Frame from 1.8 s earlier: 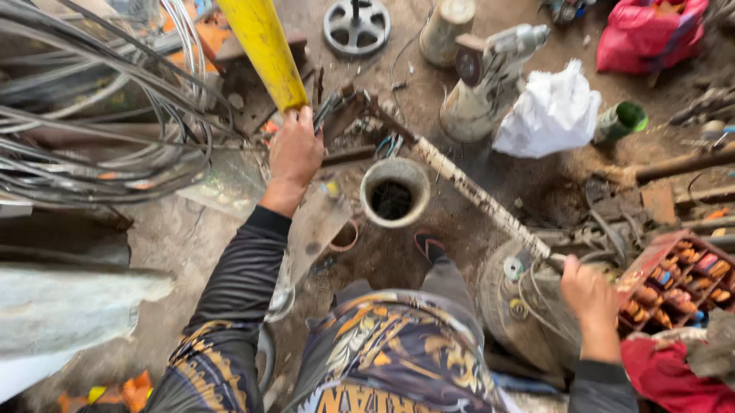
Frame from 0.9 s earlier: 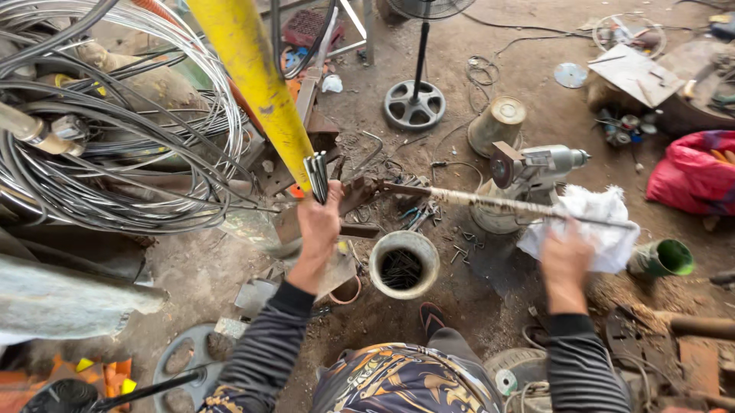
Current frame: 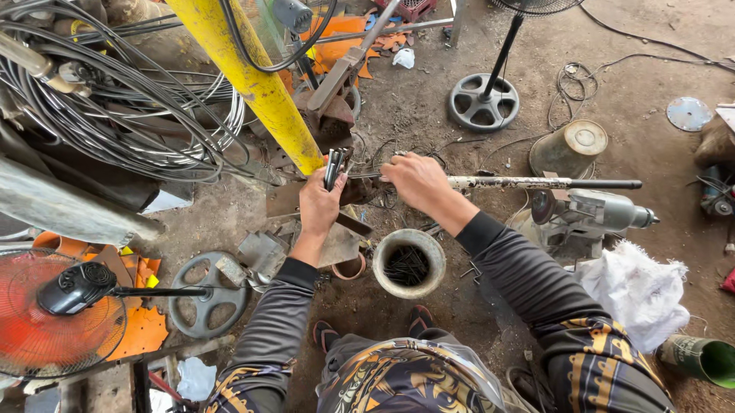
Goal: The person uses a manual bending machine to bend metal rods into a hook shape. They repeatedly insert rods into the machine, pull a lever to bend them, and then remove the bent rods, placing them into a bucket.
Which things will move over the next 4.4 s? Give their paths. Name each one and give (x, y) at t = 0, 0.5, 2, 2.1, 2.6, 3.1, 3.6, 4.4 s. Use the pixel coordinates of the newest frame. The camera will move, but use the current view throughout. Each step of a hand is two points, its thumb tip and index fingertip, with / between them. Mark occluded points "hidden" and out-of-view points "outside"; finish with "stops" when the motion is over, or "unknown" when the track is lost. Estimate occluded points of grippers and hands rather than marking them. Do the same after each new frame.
long lever with chipped white paint: (511, 182) (513, 186) (441, 314) (442, 310) (445, 317) (427, 327) (430, 332) (501, 247)
bundle of short straight metal rods: (333, 172) (354, 180) (270, 170) (277, 154) (282, 148) (330, 203) (357, 191) (328, 222)
left hand: (344, 176)/(337, 168) (359, 189)/(352, 173) (292, 173)/(293, 177) (296, 162)/(294, 170) (298, 151)/(300, 169) (344, 209)/(346, 225) (373, 209)/(373, 210) (358, 232)/(364, 235)
right hand: (394, 181)/(393, 177) (495, 181)/(489, 180) outside outside outside outside outside (614, 270)/(618, 288)

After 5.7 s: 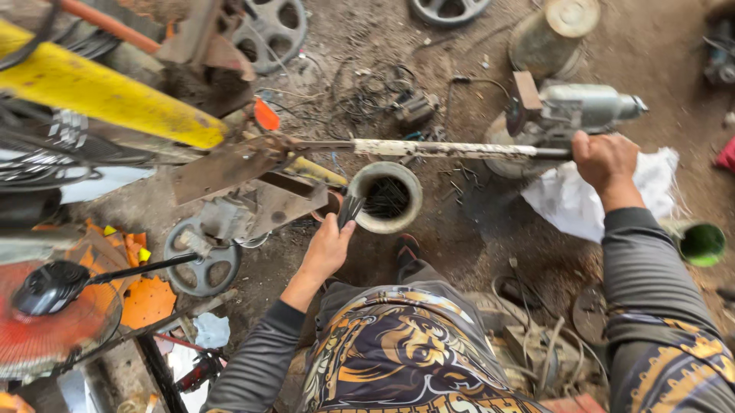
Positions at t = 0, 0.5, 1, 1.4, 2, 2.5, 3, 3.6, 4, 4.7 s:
long lever with chipped white paint: (454, 149) (471, 115) (466, 100) (465, 99) (466, 97) (474, 116) (474, 112) (476, 109) (477, 123) (484, 187)
bundle of short straight metal rods: (347, 213) (252, 144) (249, 135) (223, 185) (228, 162) (228, 157) (228, 155) (228, 157) (224, 158) (216, 150)
left hand: (353, 222)/(339, 222) (259, 157)/(243, 149) (251, 145)/(238, 136) (235, 188)/(224, 176) (235, 167)/(227, 158) (235, 164)/(226, 153) (233, 165)/(224, 152) (234, 164)/(226, 153) (229, 164)/(222, 154) (228, 153)/(216, 141)
right hand: (583, 135)/(589, 158) (520, 86)/(515, 96) (507, 63)/(498, 83) (502, 59)/(507, 81) (502, 64)/(507, 87) (512, 92)/(516, 113) (511, 90)/(518, 113) (512, 85)/(516, 106) (523, 107)/(530, 114) (555, 245)/(557, 258)

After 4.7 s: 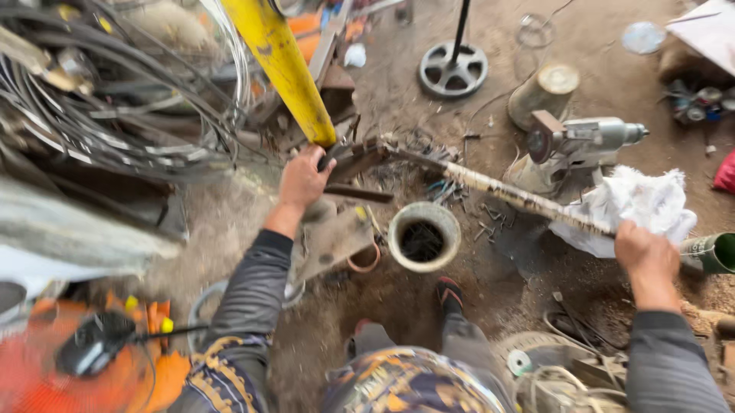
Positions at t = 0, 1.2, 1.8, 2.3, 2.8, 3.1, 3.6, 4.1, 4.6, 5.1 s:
long lever with chipped white paint: (528, 202) (443, 273) (518, 222) (527, 133) (527, 133) (527, 133) (527, 135) (494, 124) (517, 158) (501, 256)
bundle of short straight metal rods: (325, 161) (349, 132) (339, 140) (346, 181) (355, 159) (349, 157) (361, 153) (373, 155) (357, 151) (340, 149)
single short metal rod: hidden hidden (370, 135) (372, 127) (385, 151) hidden hidden hidden hidden hidden
left hand: (336, 161)/(325, 153) (348, 145)/(339, 131) (344, 149)/(339, 143) (366, 176)/(366, 172) (368, 155)/(360, 150) (367, 153)/(361, 145) (376, 156)/(371, 150) (385, 163)/(374, 148) (367, 167)/(367, 153) (353, 159)/(358, 140)
right hand: (627, 221)/(629, 238) (472, 396)/(464, 411) (565, 288)/(593, 292) (392, 147)/(392, 137) (400, 154)/(410, 148) (402, 150)/(407, 146) (454, 137)/(458, 120) (521, 105)/(518, 105) (592, 143)/(600, 162) (564, 296)/(559, 313)

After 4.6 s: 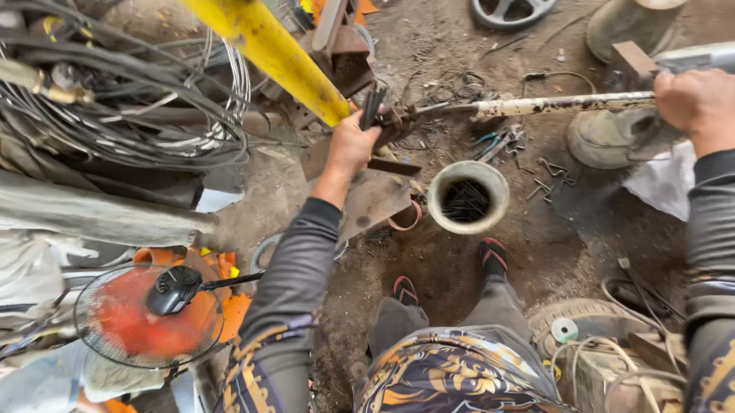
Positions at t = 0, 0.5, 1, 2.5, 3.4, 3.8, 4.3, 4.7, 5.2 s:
long lever with chipped white paint: (574, 103) (539, 219) (543, 220) (544, 199) (535, 141) (540, 136) (530, 227) (495, 257) (492, 260)
bundle of short straight metal rods: (370, 110) (349, 110) (275, 119) (358, 133) (385, 144) (379, 146) (371, 147) (380, 135) (382, 128)
left hand: (380, 127)/(381, 111) (363, 120)/(368, 98) (291, 106)/(295, 127) (382, 141)/(390, 142) (408, 142)/(410, 147) (402, 146)/(406, 151) (393, 151)/(397, 160) (399, 142)/(401, 154) (403, 136)/(403, 141)
right hand: (670, 80)/(681, 103) (600, 268)/(596, 284) (640, 328)/(638, 346) (677, 237)/(678, 256) (675, 103)/(683, 131) (680, 106)/(687, 129) (636, 274)/(636, 309) (553, 346)/(545, 363) (532, 373)/(527, 383)

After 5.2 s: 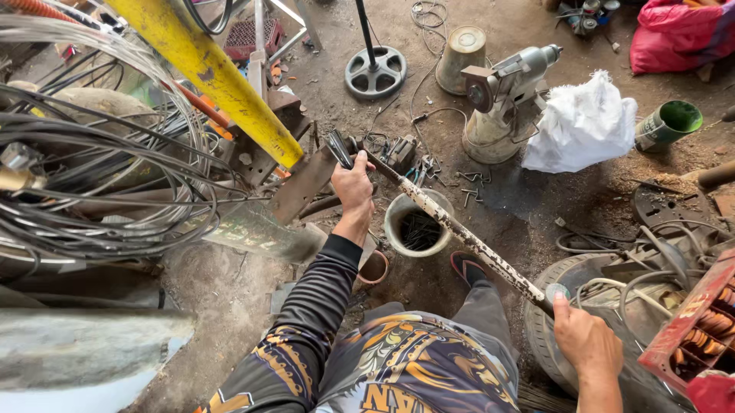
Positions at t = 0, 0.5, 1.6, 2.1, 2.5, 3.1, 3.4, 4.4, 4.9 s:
long lever with chipped white paint: (471, 240) (475, 234) (449, 125) (445, 128) (446, 122) (456, 120) (482, 153) (470, 248) (474, 242)
bundle of short straight metal rods: (340, 153) (347, 155) (362, 107) (377, 113) (351, 169) (350, 170) (353, 168) (345, 155) (354, 154)
left hand: (360, 152)/(362, 156) (363, 156)/(366, 161) (374, 107)/(384, 119) (398, 111)/(398, 116) (368, 158)/(371, 165) (369, 163)/(374, 170) (368, 162)/(375, 171) (366, 157)/(368, 162) (372, 156)/(375, 162)
right hand: (562, 294)/(562, 315) (563, 267)/(565, 284) (499, 76)/(511, 86) (493, 78)/(499, 87) (493, 73)/(501, 81) (507, 72)/(524, 83) (550, 117)/(571, 136) (541, 286)/(541, 311) (548, 271)/(548, 296)

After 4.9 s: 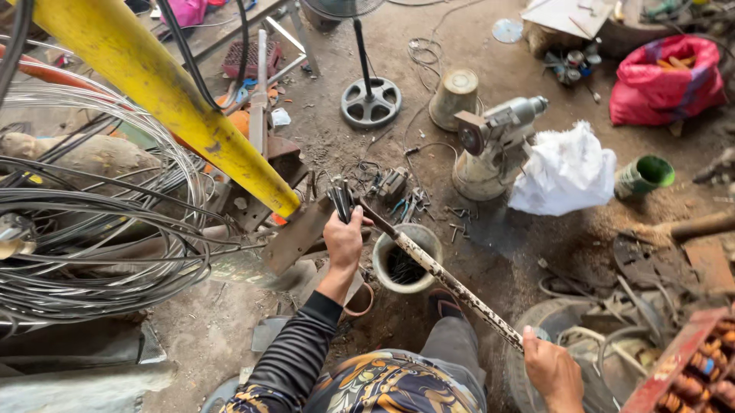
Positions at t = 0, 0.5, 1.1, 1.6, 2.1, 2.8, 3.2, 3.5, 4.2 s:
long lever with chipped white paint: (459, 289) (486, 212) (444, 154) (438, 150) (443, 148) (440, 142) (439, 138) (436, 137) (447, 145)
bundle of short straight metal rods: (341, 203) (336, 192) (340, 188) (423, 192) (430, 212) (340, 197) (307, 233) (318, 243) (318, 235)
single short metal rod: hidden (369, 210) (361, 174) (439, 184) hidden hidden hidden hidden hidden
left hand: (359, 206)/(362, 211) (357, 193)/(367, 196) (360, 188)/(366, 193) (444, 197)/(444, 202) (438, 214)/(420, 220) (348, 201)/(328, 203) (320, 232)/(304, 236) (326, 242)/(316, 236) (323, 238)/(316, 231)
right hand: (532, 327)/(532, 349) (544, 191)/(548, 206) (479, 111)/(487, 121) (470, 109)/(483, 118) (476, 103)/(481, 113) (468, 99)/(475, 108) (466, 95)/(472, 105) (461, 91)/(468, 102) (480, 101)/(483, 112)

